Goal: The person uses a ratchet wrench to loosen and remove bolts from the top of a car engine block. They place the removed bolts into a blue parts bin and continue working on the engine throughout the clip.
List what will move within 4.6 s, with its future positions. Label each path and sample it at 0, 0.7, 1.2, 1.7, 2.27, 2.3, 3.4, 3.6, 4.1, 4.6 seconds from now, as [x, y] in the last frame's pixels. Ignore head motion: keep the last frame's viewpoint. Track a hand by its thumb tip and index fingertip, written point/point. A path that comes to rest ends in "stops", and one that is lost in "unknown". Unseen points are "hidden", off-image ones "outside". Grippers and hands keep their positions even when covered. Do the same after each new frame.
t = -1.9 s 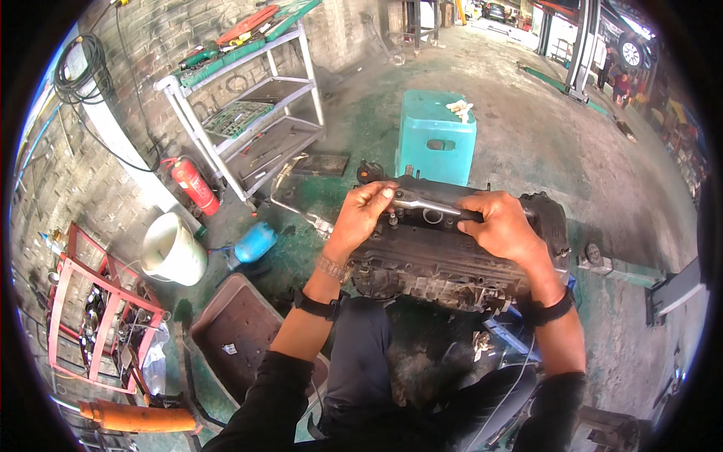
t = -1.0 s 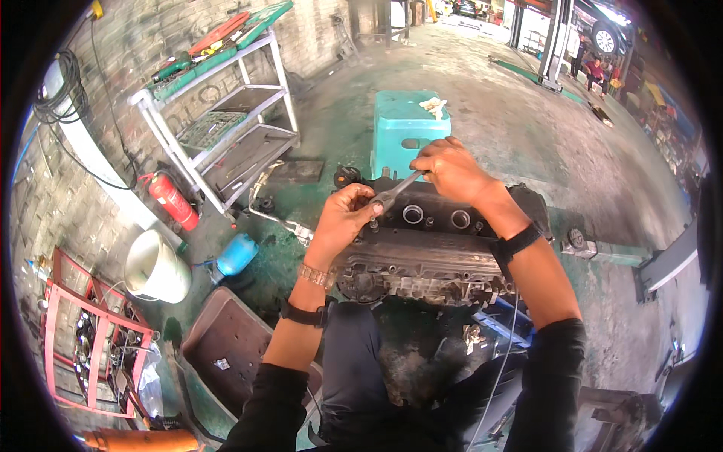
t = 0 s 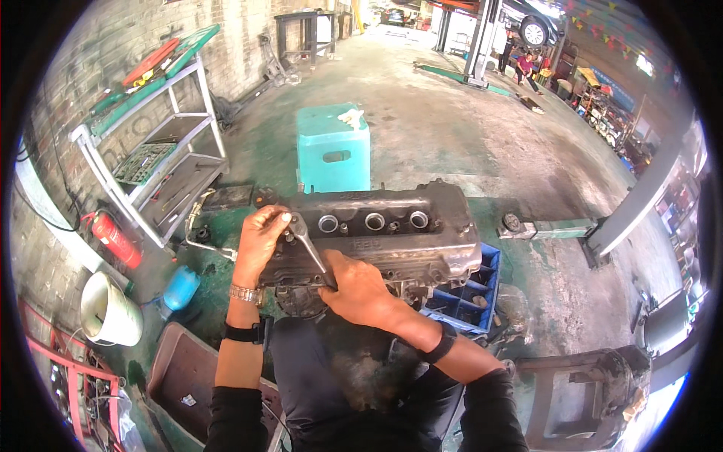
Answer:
chrome ratchet wrench with black grip: [314, 254] [316, 242] [334, 223] [336, 223] [316, 205] [317, 204] [310, 254] [310, 255] [314, 245] [350, 206]
left hand: [288, 215]/[290, 216] [274, 207]/[288, 218] [272, 206]/[289, 214] [296, 214]/[298, 203] [291, 221]/[288, 217] [290, 221]/[288, 217] [289, 216]/[287, 215] [289, 216]/[287, 216] [282, 208]/[287, 219] [275, 201]/[294, 214]
right hand: [324, 287]/[328, 260] [331, 268]/[326, 247] [356, 246]/[356, 231] [358, 239]/[352, 223] [343, 202]/[336, 197] [342, 200]/[335, 197] [317, 287]/[323, 246] [313, 295]/[321, 254] [331, 272]/[333, 258] [371, 223]/[368, 207]

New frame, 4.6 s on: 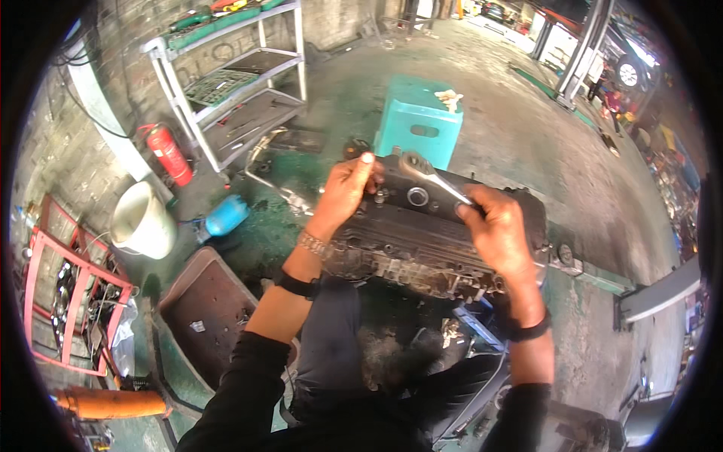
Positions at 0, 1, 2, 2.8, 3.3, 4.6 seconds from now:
chrome ratchet wrench with black grip: [447, 186] [416, 174] [397, 223] [444, 179] [423, 196] [419, 210]
left hand: [370, 156]/[382, 175] [388, 178]/[384, 178] [384, 169]/[384, 175] [375, 161]/[381, 176] [382, 169]/[386, 173] [382, 177]/[380, 176]
right hand: [463, 210]/[465, 193] [438, 176]/[434, 168] [396, 257]/[408, 231] [457, 216]/[457, 199] [443, 217]/[434, 202] [437, 237]/[448, 221]

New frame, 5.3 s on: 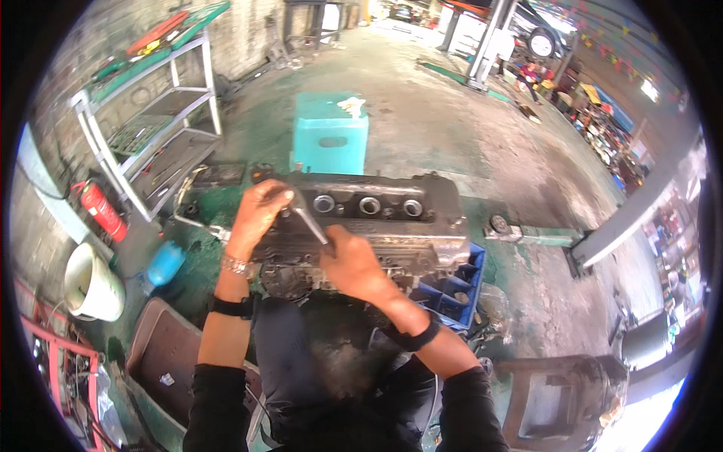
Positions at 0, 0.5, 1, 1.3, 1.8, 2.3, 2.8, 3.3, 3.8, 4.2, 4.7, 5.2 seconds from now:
chrome ratchet wrench with black grip: [315, 228] [324, 208] [335, 201] [326, 195] [323, 185] [331, 207] [313, 228] [339, 197] [326, 194] [321, 182] [326, 189] [312, 230]
left hand: [291, 193]/[291, 193] [281, 177]/[290, 196] [282, 180]/[289, 196] [291, 189]/[293, 192] [295, 195]/[294, 193] [295, 194]/[294, 193] [295, 192]/[294, 193] [279, 179]/[288, 191] [290, 192]/[290, 193] stops
right hand: [325, 253]/[331, 240] [335, 238]/[338, 226] [358, 214]/[354, 203] [352, 206]/[345, 194] [348, 185]/[341, 177] [351, 217]/[352, 201] [321, 254]/[323, 232] [359, 212]/[353, 197] [348, 200]/[344, 190] [342, 181]/[337, 176] [348, 189]/[346, 180] [316, 253]/[328, 234]

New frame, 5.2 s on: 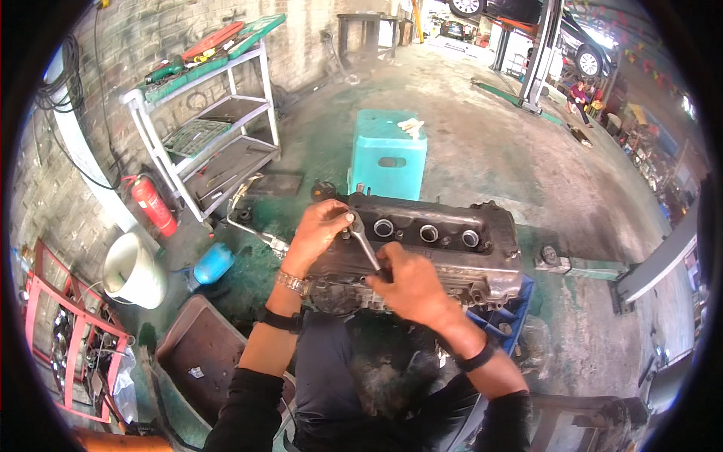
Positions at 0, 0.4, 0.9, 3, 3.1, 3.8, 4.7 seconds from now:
chrome ratchet wrench with black grip: [369, 252] [370, 251] [379, 229] [363, 252] [362, 254] [373, 238] [388, 219]
left hand: [352, 216]/[352, 215] [354, 215]/[354, 217] [340, 198]/[348, 216] [358, 217]/[355, 213] [352, 216]/[350, 212] [324, 196]/[339, 218] [354, 213]/[355, 215]
right hand: [372, 276]/[386, 258] [373, 278]/[381, 257] [390, 266]/[391, 244] [363, 296]/[376, 265] [361, 295]/[374, 266] [381, 267]/[387, 250] [413, 228]/[407, 215]

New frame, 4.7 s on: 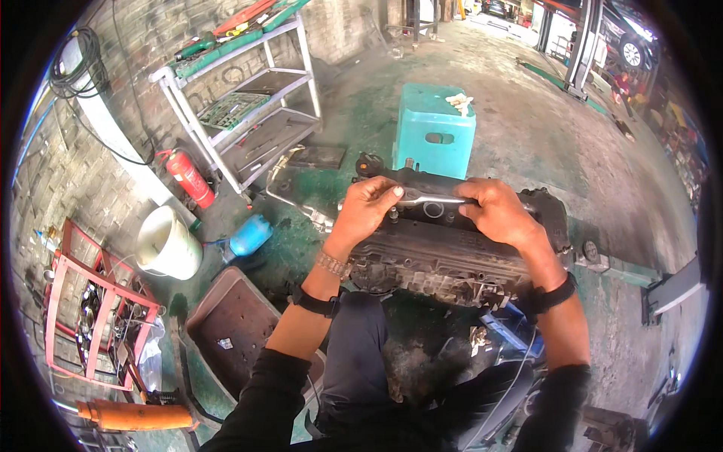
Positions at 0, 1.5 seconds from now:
chrome ratchet wrench with black grip: [438, 199] [415, 234]
right hand: [464, 211]/[458, 196] [412, 269]/[425, 250]

